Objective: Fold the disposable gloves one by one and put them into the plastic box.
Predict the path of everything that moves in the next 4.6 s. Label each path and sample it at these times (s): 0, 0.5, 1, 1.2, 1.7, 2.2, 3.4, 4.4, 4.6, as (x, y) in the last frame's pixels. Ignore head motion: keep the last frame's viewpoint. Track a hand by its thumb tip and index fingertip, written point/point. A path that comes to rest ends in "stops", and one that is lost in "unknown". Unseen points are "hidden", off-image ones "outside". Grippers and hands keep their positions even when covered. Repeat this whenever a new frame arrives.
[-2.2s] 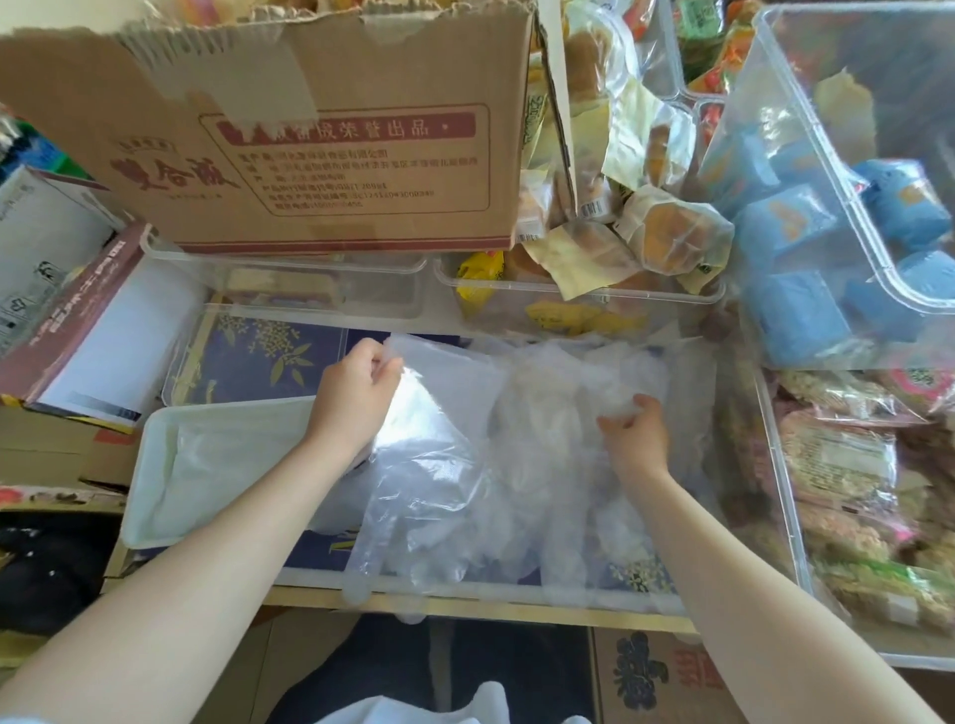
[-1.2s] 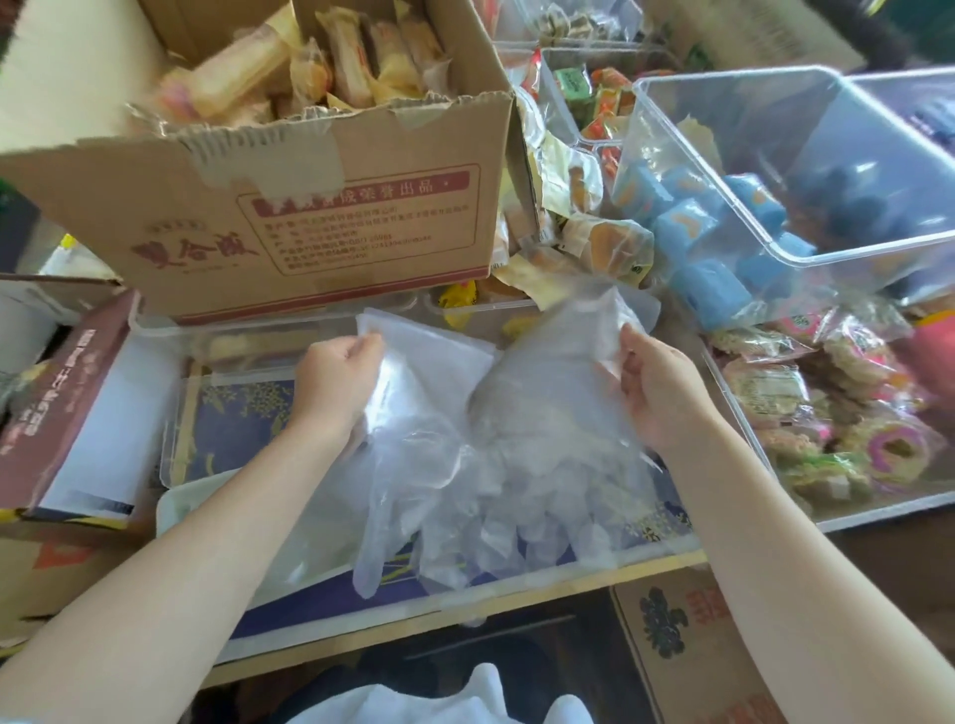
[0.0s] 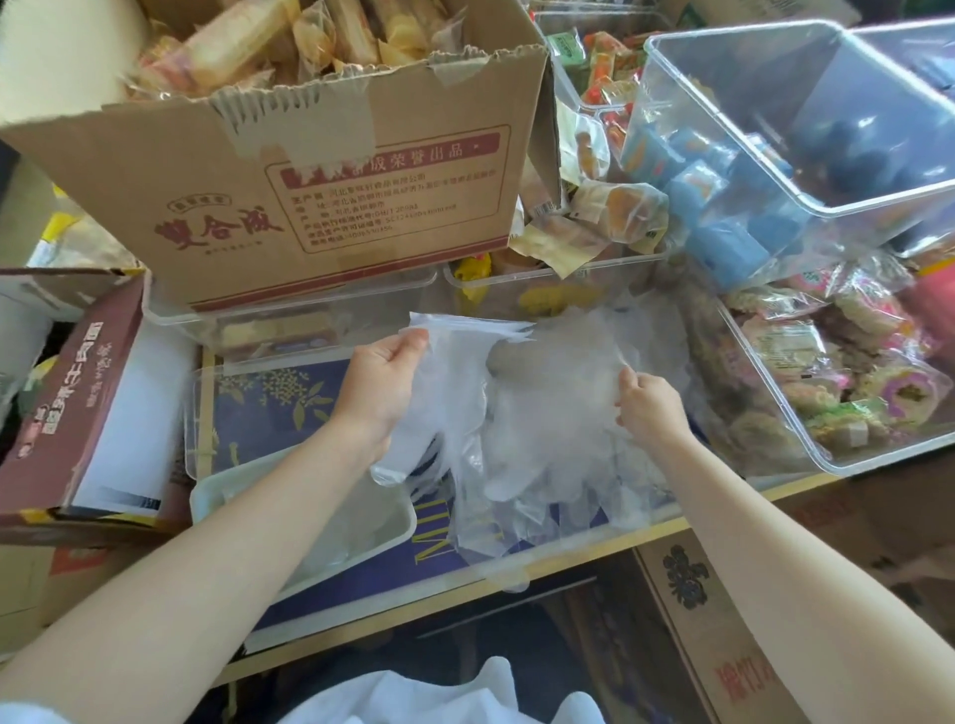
clear disposable glove stack: (437, 396) (475, 349) (510, 351) (539, 407) (571, 383) (573, 343) (534, 398) (440, 458) (443, 453)
clear disposable glove: (555, 411) (644, 352) (592, 398) (570, 419) hidden hidden hidden hidden hidden
left hand: (420, 329)/(439, 336) (455, 277)/(468, 286) (493, 271)/(510, 277) (502, 277)/(523, 293) (530, 309)/(560, 317) (518, 310)/(530, 302) (476, 355)/(479, 356) (385, 367)/(386, 396) (389, 363)/(392, 389)
right hand: (629, 368)/(616, 402) (699, 272)/(681, 274) (613, 283)/(625, 301) (601, 305)/(597, 317) (607, 275)/(614, 291) (615, 265)/(641, 243) (551, 369)/(563, 361) (588, 404)/(612, 374) (593, 420)/(597, 412)

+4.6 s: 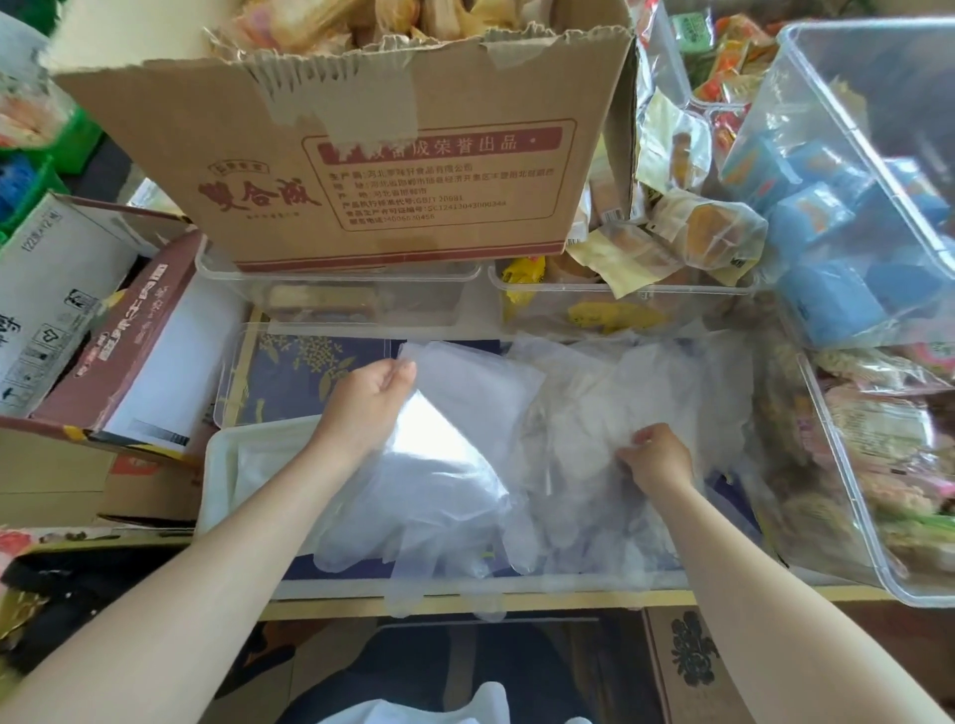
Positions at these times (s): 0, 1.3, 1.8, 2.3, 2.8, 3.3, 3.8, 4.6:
clear disposable glove stack: (445, 460) (463, 388) (458, 389) (459, 434) (484, 411) (496, 431) (552, 432) (569, 380)
clear disposable glove: (597, 448) (614, 452) (508, 439) (486, 447) hidden hidden hidden hidden
left hand: (407, 356)/(408, 382) (422, 285)/(417, 328) (441, 282)/(432, 334) (460, 337)/(495, 356) (467, 395)/(474, 367) (434, 406)/(454, 402) (491, 398)/(472, 392) (516, 389)/(513, 336)
right hand: (622, 456)/(630, 448) (678, 365)/(648, 374) (512, 351)/(518, 362) (500, 342)/(511, 351) (500, 332)/(522, 339) (590, 395)/(557, 376) (598, 422)/(594, 434) (628, 369)/(621, 374)

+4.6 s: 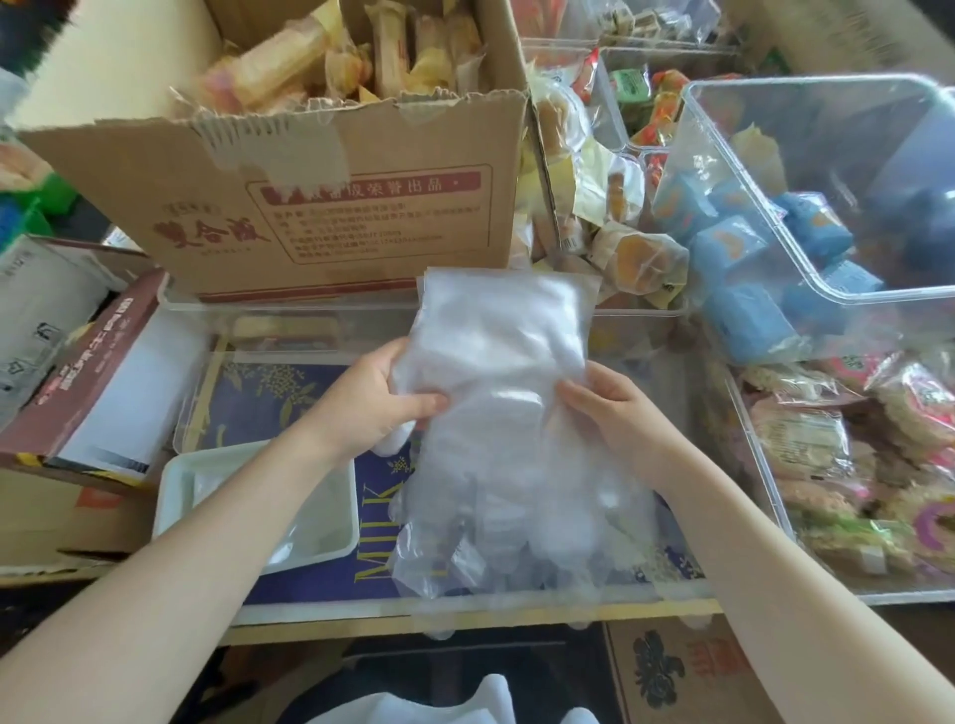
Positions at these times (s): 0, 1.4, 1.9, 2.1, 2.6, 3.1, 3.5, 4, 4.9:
clear disposable glove stack: (500, 396) (452, 422) (425, 426) (413, 416) (417, 409) (430, 431) (426, 426) (397, 449) (246, 498)
left hand: (450, 405)/(448, 356) (411, 377)/(377, 391) (424, 400)/(426, 350) (397, 368)/(361, 314) (395, 328)/(398, 345) (348, 284)/(348, 278) (418, 403)/(428, 392) (403, 403)/(410, 400) (258, 406)/(254, 408)
right hand: (554, 384)/(546, 389) (524, 397)/(540, 392) (432, 394)/(441, 395) (449, 381)/(456, 385) (503, 412)/(478, 411) (454, 377)/(471, 393) (455, 365)/(467, 369) (424, 373)/(405, 337) (250, 404)/(279, 412)

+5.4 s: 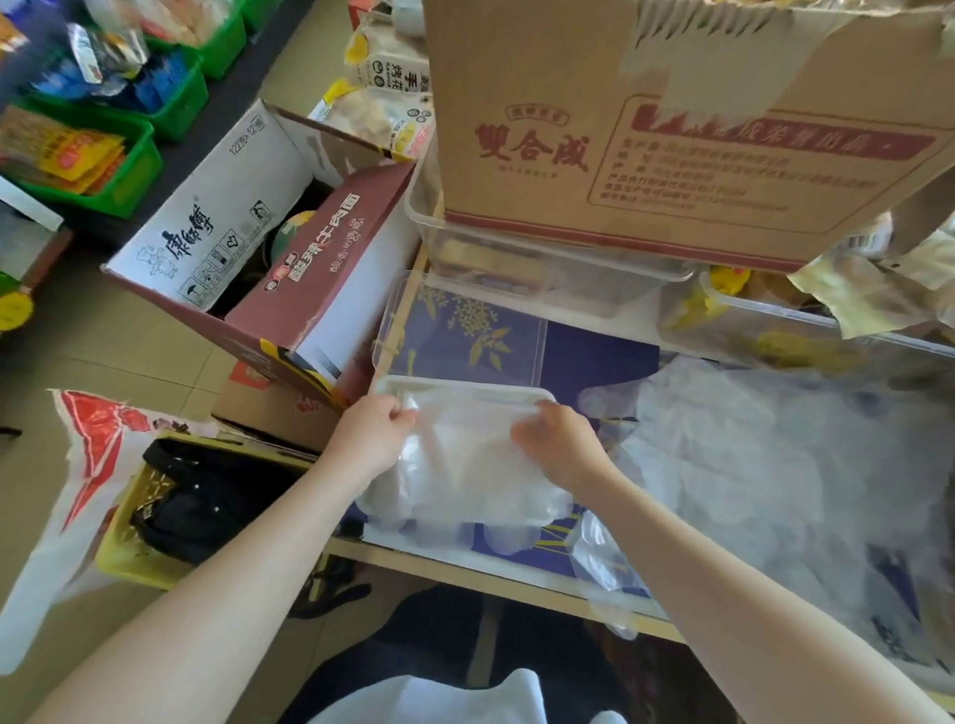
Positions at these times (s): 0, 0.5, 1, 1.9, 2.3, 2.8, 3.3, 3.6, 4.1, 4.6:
clear disposable glove stack: (466, 463) (462, 458) (464, 451) (474, 456) (493, 459) (442, 442) stops
clear disposable glove: hidden hidden hidden hidden hidden (696, 473) (742, 457) (757, 477) (786, 503) (698, 503)
left hand: (411, 404)/(393, 431) (403, 474)/(411, 465) (429, 459)/(428, 435) (430, 475)/(464, 415) (487, 424)/(495, 411) (621, 425)/(607, 428) (773, 382)/(710, 360) (768, 393)/(772, 396) (858, 404)/(833, 412) (710, 386)/(723, 410)
right hand: (522, 428)/(523, 431) (537, 425)/(530, 398) (482, 498)/(486, 491) (535, 488)/(534, 457) (611, 446)/(607, 420) (739, 486)/(746, 484) (844, 468)/(849, 472) (891, 494)/(881, 468) (882, 433)/(902, 451) (817, 444)/(808, 431)

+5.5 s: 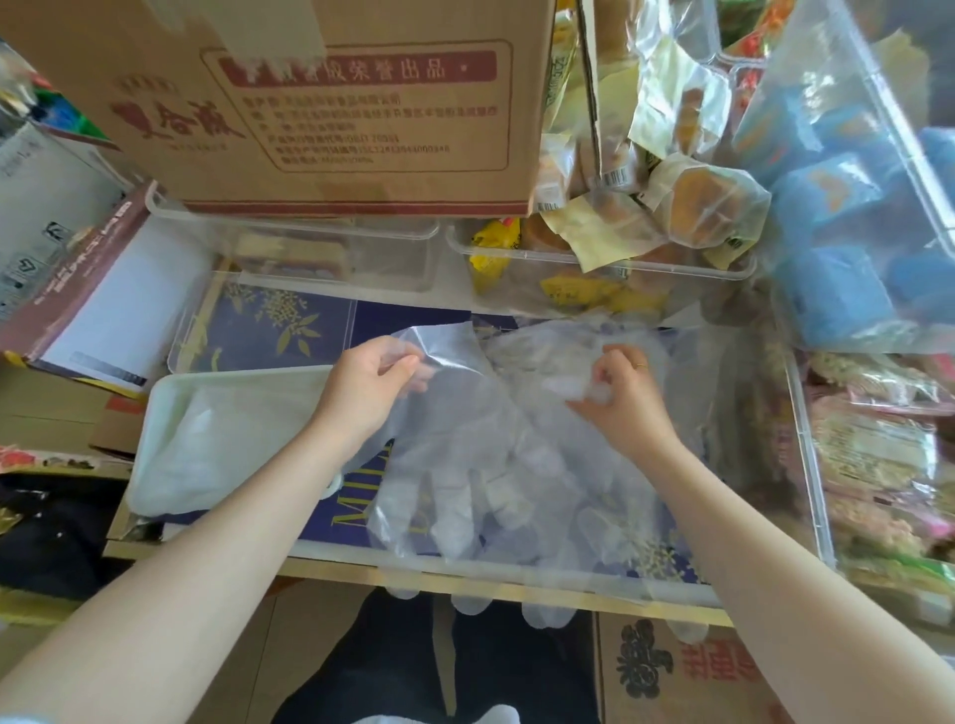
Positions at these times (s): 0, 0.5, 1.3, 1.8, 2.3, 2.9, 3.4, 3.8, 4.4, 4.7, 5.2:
clear disposable glove: (448, 440) (459, 397) (485, 357) (511, 407) (544, 409) (500, 405) (456, 399) (411, 440) (426, 431) (421, 416) (357, 339)
clear disposable glove: (575, 418) (608, 420) (612, 435) (568, 426) hidden hidden hidden hidden hidden hidden hidden
clear disposable glove: hidden hidden hidden hidden hidden hidden hidden hidden (582, 435) (567, 423) (541, 386)
left hand: (408, 360)/(425, 360) (424, 314)/(439, 318) (520, 278)/(539, 293) (523, 273)/(561, 314) (502, 331)/(509, 355) (446, 382)/(458, 380) (424, 338)/(423, 354) (391, 331)/(377, 341) (402, 327)/(404, 339) (381, 306)/(383, 326) (315, 239)/(326, 247)
right hand: (569, 397)/(592, 378) (652, 358)/(652, 368) (557, 326)/(573, 337) (555, 320)/(566, 318) (560, 324)/(591, 335) (539, 341)/(536, 351) (482, 351)/(475, 360) (566, 407)/(574, 389) (621, 419)/(623, 417) (593, 388)/(594, 393) (609, 273)/(613, 291)

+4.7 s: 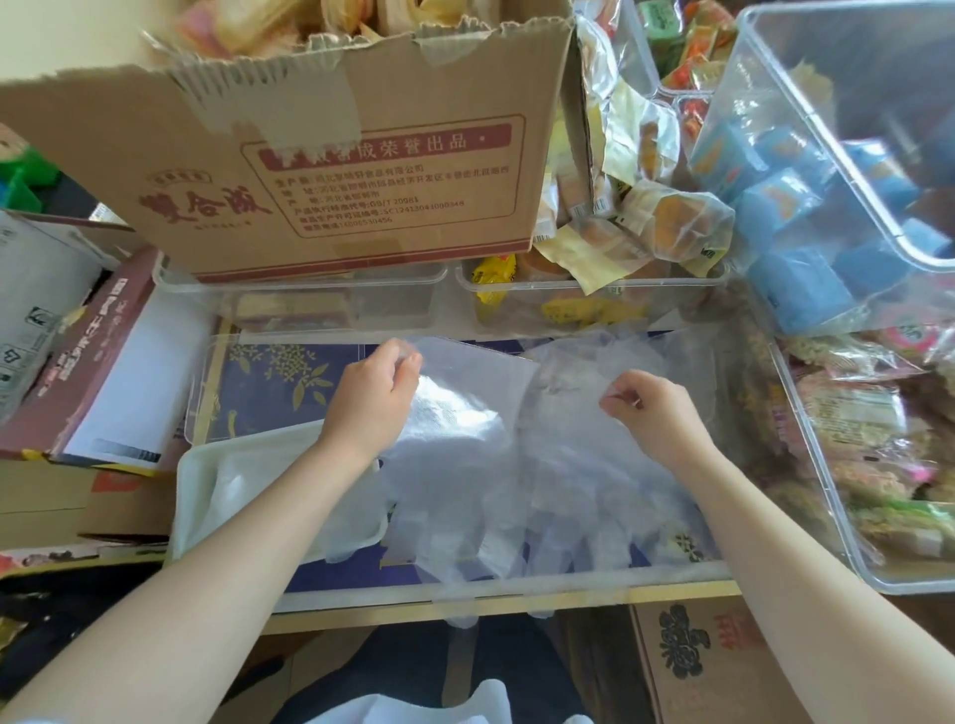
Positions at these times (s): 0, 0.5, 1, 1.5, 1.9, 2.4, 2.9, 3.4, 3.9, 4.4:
clear disposable glove: (455, 448) (382, 388) (376, 386) (367, 383) (377, 457) (396, 471) (442, 480) (449, 461) (473, 417) (494, 396)
clear disposable glove: (589, 433) (572, 404) (562, 425) (445, 491) (427, 491) hidden hidden hidden hidden hidden
left hand: (412, 352)/(416, 370) (353, 300)/(359, 305) (348, 283)/(360, 286) (383, 277)/(397, 302) (391, 358)/(429, 365) (393, 406)/(387, 415) (364, 467)/(370, 472) (442, 383)/(418, 417) (426, 327)/(430, 350) (449, 328)/(441, 356)
right hand: (608, 397)/(610, 402) (620, 297)/(624, 312) (586, 284)/(575, 288) (399, 382)/(389, 390) (381, 346)/(399, 344) (381, 364)/(390, 348) (453, 380)/(466, 393) (458, 396)/(487, 408) (638, 397)/(638, 397) (656, 373)/(660, 372)

